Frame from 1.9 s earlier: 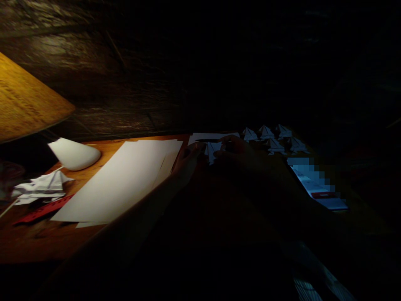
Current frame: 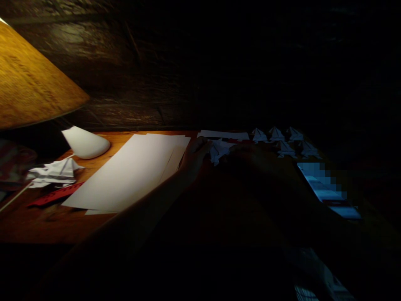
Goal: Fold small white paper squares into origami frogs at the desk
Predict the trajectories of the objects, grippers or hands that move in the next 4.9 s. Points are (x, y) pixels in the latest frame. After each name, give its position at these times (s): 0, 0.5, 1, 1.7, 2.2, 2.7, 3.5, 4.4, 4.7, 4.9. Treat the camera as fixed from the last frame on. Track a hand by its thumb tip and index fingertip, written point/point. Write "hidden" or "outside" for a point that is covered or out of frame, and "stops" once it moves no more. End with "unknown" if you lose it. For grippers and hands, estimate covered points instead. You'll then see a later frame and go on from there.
white paper origami frog: (219, 151) (216, 147) (217, 148) (215, 148) (216, 147) (217, 150) (224, 154) (226, 166) (228, 164) (232, 162)
left hand: (214, 142)/(211, 148) (221, 151)/(217, 148) (222, 152)/(220, 146) (223, 147)/(219, 145) (222, 147)/(218, 143) (223, 153)/(220, 149) (216, 154)/(212, 156) (224, 156)/(221, 153) stops
right hand: (228, 156)/(230, 156) (230, 152)/(230, 152) (228, 150)/(231, 156) (217, 161)/(223, 163) unknown

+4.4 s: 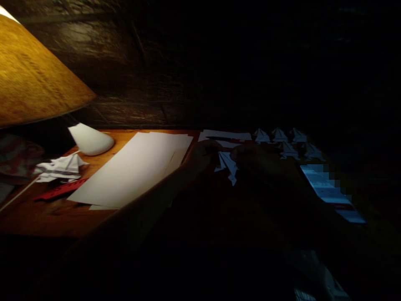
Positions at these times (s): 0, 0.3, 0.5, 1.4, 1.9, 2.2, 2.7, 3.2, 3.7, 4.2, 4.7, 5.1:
white paper origami frog: (228, 166) (230, 164) (234, 162) (231, 165) (228, 163) (225, 167) (221, 159) (224, 170) (223, 171) (222, 169) (225, 157) (223, 155)
left hand: (226, 155)/(223, 152) (226, 158)/(223, 154) (225, 158)/(223, 153) (223, 156)/(222, 155) (224, 156)/(220, 153) (222, 154)/(221, 154) (216, 146)/(215, 149) (225, 158)/(221, 156) (225, 160)/(221, 157) (225, 159)/(223, 157) (224, 160)/(219, 144) (223, 160)/(217, 142)
right hand: (229, 160)/(235, 162) (230, 157)/(233, 159) (229, 155)/(234, 159) (231, 155)/(234, 158) (233, 163)/(231, 157) (233, 167)/(230, 160) (229, 162)/(231, 162) (225, 155)/(223, 157) (227, 162)/(226, 157) (229, 163)/(228, 161) (232, 153)/(232, 152) (231, 152)/(232, 153)

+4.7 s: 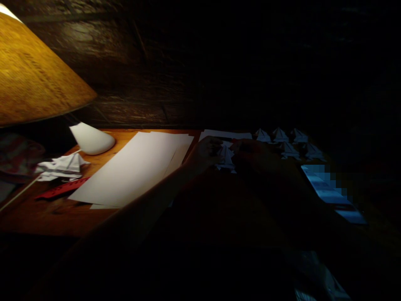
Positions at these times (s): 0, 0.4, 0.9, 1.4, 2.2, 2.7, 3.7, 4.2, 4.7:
white paper origami frog: (226, 157) (224, 155) (226, 155) (224, 161) (224, 161) (226, 150) (269, 146) (269, 148) (269, 150)
left hand: (224, 160)/(220, 144) (224, 160)/(218, 141) (222, 157)/(220, 147) (212, 145)/(212, 145) (218, 158)/(218, 157) (220, 158)/(216, 148) (218, 151)/(213, 142) (218, 153)/(215, 145) (217, 152)/(215, 146)
right hand: (233, 153)/(233, 152) (232, 152)/(233, 152) (236, 141)/(232, 147) (240, 145)/(234, 147) (234, 160)/(233, 162) (235, 155)/(234, 153) (270, 143)/(275, 149) unknown

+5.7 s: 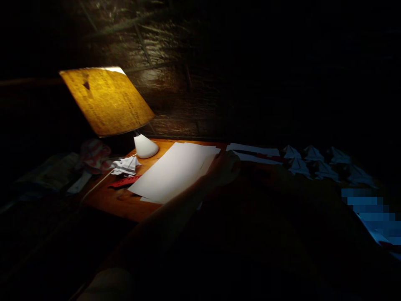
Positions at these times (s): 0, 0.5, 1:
left hand: (237, 169)/(239, 163) (208, 163)/(197, 152) (202, 162)/(197, 152)

